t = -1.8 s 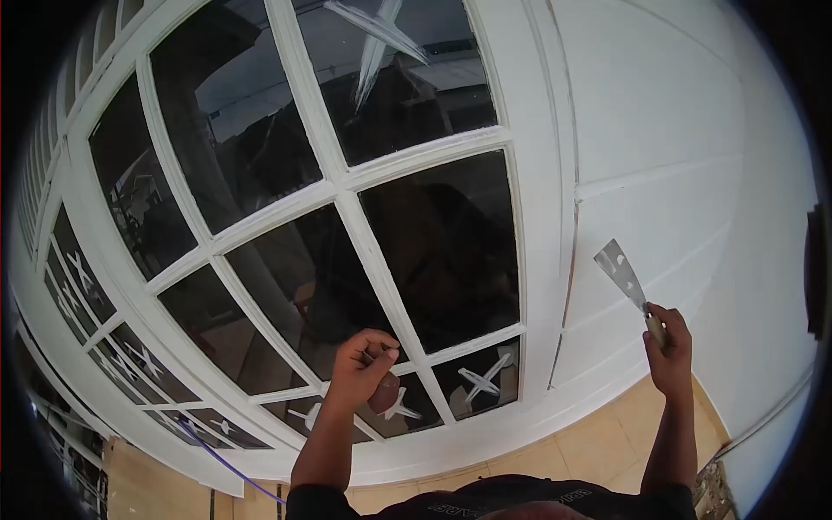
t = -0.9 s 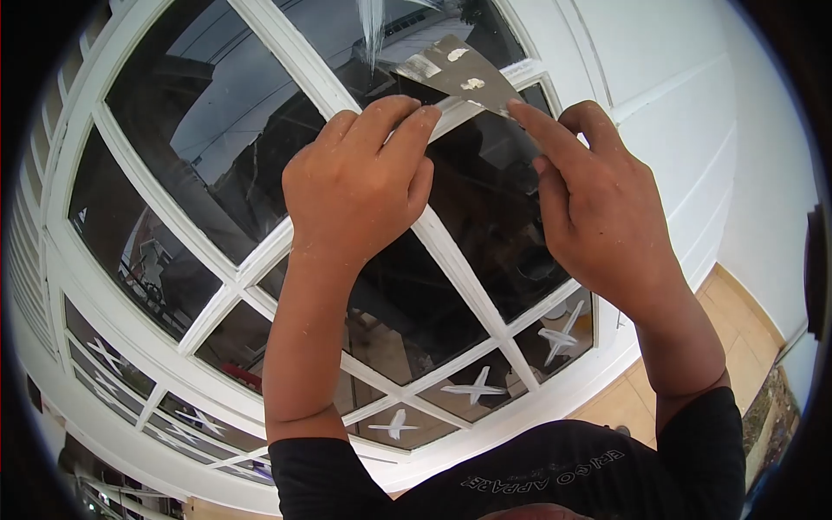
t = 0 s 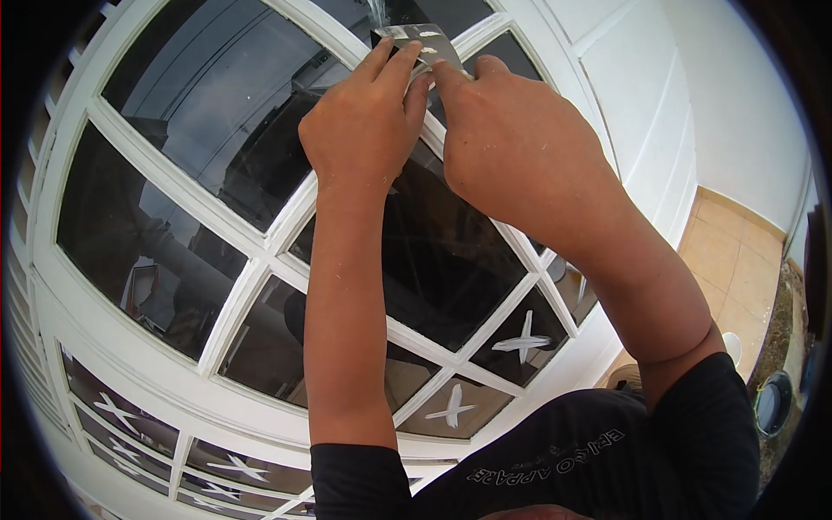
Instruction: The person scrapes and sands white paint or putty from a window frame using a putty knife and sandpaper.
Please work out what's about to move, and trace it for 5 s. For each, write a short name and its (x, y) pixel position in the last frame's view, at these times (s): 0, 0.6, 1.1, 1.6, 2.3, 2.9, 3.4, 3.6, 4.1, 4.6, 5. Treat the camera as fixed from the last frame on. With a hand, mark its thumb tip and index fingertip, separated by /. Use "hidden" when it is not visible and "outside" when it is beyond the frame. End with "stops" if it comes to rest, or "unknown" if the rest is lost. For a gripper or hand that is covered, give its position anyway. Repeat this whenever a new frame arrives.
metal putty knife: (437, 55) (438, 66) (436, 54) (432, 60) (421, 41) (423, 46) (416, 26) (405, 22) (407, 20) (419, 32) (422, 51)
left hand: (419, 81)/(410, 50) (418, 86)/(408, 55) (422, 90)/(409, 52) (418, 98)/(411, 46) (412, 101)/(404, 41) (409, 101)/(403, 41) (407, 101)/(402, 40) (408, 102)/(398, 36) (405, 103)/(391, 36) (406, 102)/(400, 62) (409, 102)/(407, 91)
right hand: (478, 135)/(456, 79) (481, 141)/(463, 85) (480, 125)/(463, 77) (470, 132)/(453, 84) (466, 119)/(447, 68) (465, 117)/(450, 67) (462, 98)/(448, 55) (450, 88)/(436, 46) (449, 86)/(435, 39) (482, 88)/(457, 47) (485, 102)/(462, 60)

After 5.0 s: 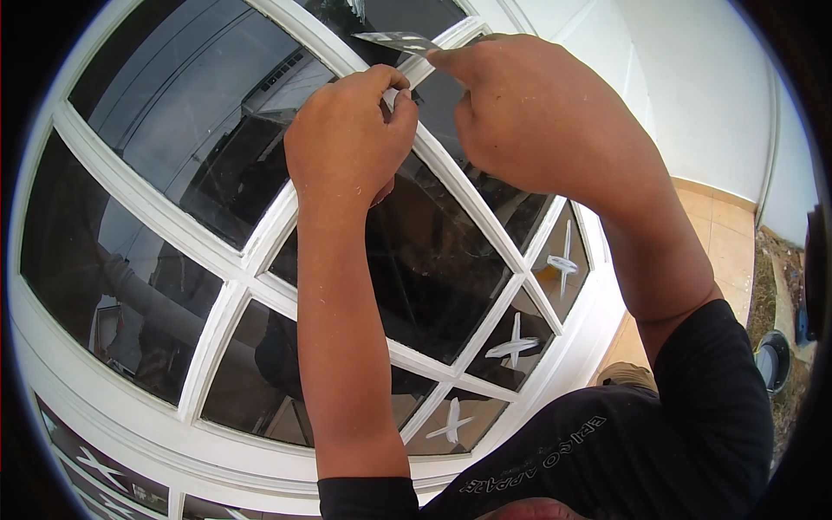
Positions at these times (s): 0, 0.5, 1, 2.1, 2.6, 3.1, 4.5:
metal putty knife: (417, 45) (420, 45) (421, 38) (410, 27) (412, 42) (397, 19) (416, 31)
right hand: (484, 96)/(454, 56) (480, 108)/(454, 67) (478, 110)/(457, 66) (461, 88)/(438, 50) (444, 100)/(449, 76) (433, 88)/(439, 73) (466, 101)/(442, 56)

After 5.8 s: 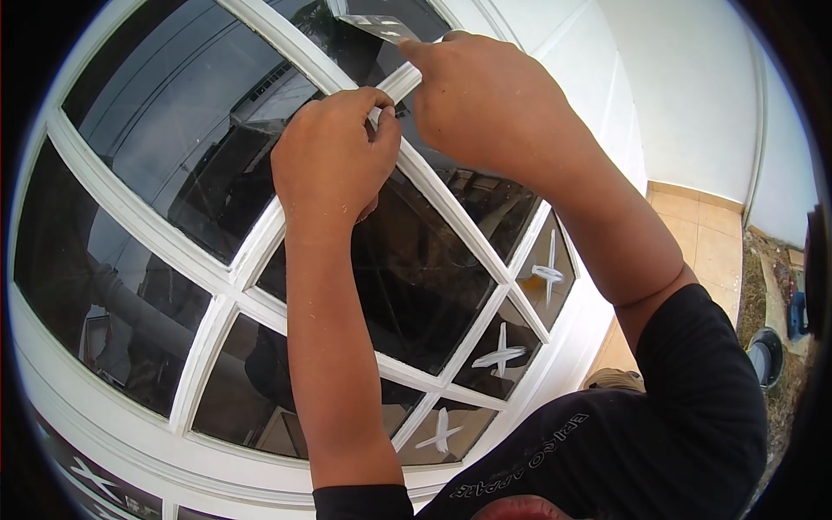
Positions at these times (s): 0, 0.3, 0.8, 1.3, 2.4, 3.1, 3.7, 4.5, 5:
metal putty knife: (394, 32) (393, 32) (400, 32) (417, 21) (417, 9) (413, 15) (402, 17) (393, 17) (389, 14)
right hand: (446, 96)/(424, 58) (445, 100)/(422, 60) (461, 89)/(437, 53) (476, 35)/(446, 25) (476, 6)/(440, 8) (478, 20)/(439, 16) (466, 28)/(430, 21) (457, 30)/(420, 21) (455, 26)/(418, 18)

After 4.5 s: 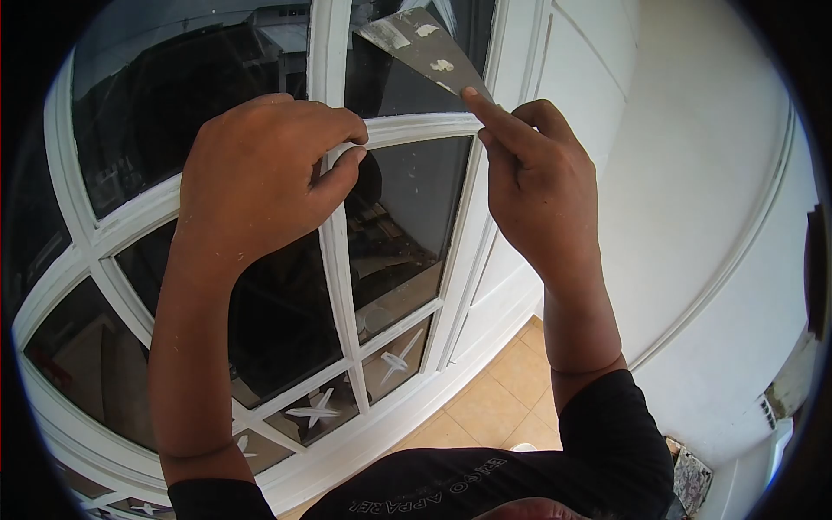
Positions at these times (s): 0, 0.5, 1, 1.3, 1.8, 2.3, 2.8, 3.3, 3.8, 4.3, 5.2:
metal putty knife: (452, 70) (452, 65) hidden hidden hidden hidden hidden hidden (502, 437) (466, 429) (432, 497)
reddish-brown sandpaper piece: hidden hidden hidden hidden hidden hidden hidden (334, 142) (383, 435) (386, 448) (386, 514)
left hand: (342, 155)/(343, 140) (343, 156)/(345, 141) (342, 144)/(345, 132) (344, 119)/(348, 103) (415, 114)/(402, 40) (395, 150)/(365, 56) (432, 128)/(379, 27) (434, 109)/(398, 19) (363, 399)/(366, 405) (367, 444)/(359, 436) (368, 514)/(352, 494)
right hand: (493, 136)/(471, 98) (495, 131)/(473, 94) (528, 427)/(529, 422) (511, 452)/(510, 444) (517, 430)/(515, 425) (520, 433)/(518, 429) (516, 443)/(514, 440) (515, 454)/(514, 449) (508, 447)/(509, 448) (480, 435)/(479, 432) (469, 489)/(446, 490)

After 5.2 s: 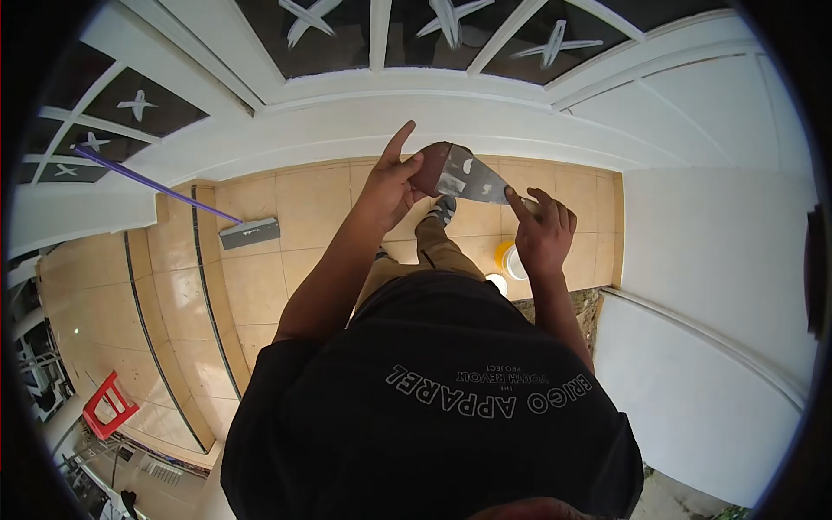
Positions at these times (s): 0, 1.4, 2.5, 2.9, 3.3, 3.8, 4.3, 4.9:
metal putty knife: (491, 186) (615, 160) (743, 71) hidden hidden hidden hidden hidden
reddish-brown sandpaper piece: (430, 168) (589, 135) outside outside hidden hidden hidden hidden
left hand: (415, 152)/(410, 124) (593, 139)/(595, 120) outside unknown
right hand: (531, 210)/(515, 188) (624, 187)/(628, 165) (743, 110)/(757, 103) unknown

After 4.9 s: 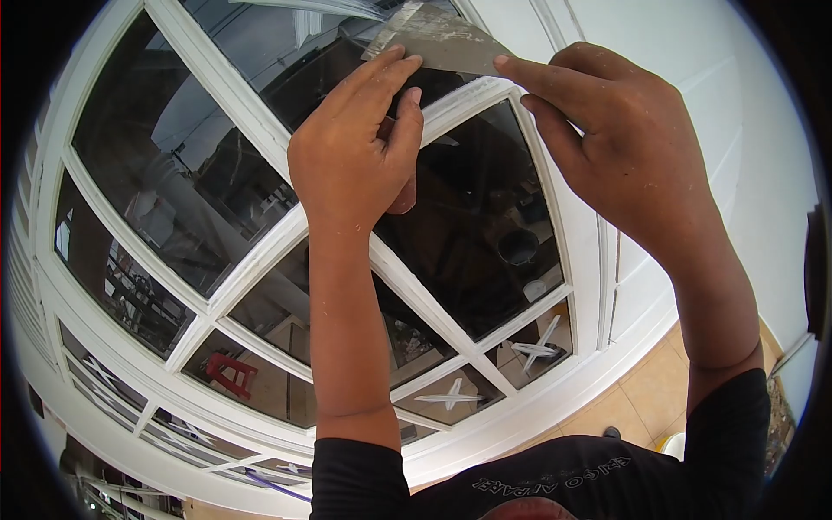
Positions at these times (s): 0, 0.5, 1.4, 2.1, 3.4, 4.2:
metal putty knife: (472, 51) (465, 50) (458, 35) (436, 26) (433, 22) (443, 8)
left hand: (412, 96)/(416, 66) (406, 96)/(417, 66) (401, 92)/(407, 50) (393, 93)/(406, 49) (389, 101)/(404, 39) (400, 113)/(413, 29)
right hand: (541, 102)/(509, 73) (534, 98)/(505, 69) (524, 71)/(495, 46) (511, 71)/(482, 45) (509, 62)/(484, 39) (512, 42)/(484, 22)

